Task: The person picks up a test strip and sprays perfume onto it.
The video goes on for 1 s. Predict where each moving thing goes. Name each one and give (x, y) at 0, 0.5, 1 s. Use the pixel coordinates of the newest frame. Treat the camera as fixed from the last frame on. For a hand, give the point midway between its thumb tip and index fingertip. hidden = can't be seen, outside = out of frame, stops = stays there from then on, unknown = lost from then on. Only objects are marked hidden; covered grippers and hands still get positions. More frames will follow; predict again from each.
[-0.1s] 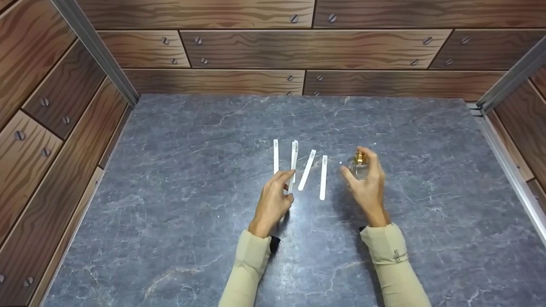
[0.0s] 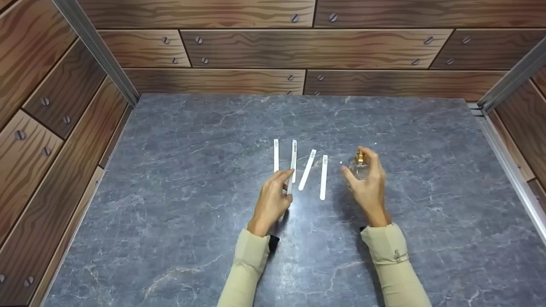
white paper test strip: (292, 167) (284, 165) (277, 162)
left hand: (298, 185) (292, 184) (287, 182)

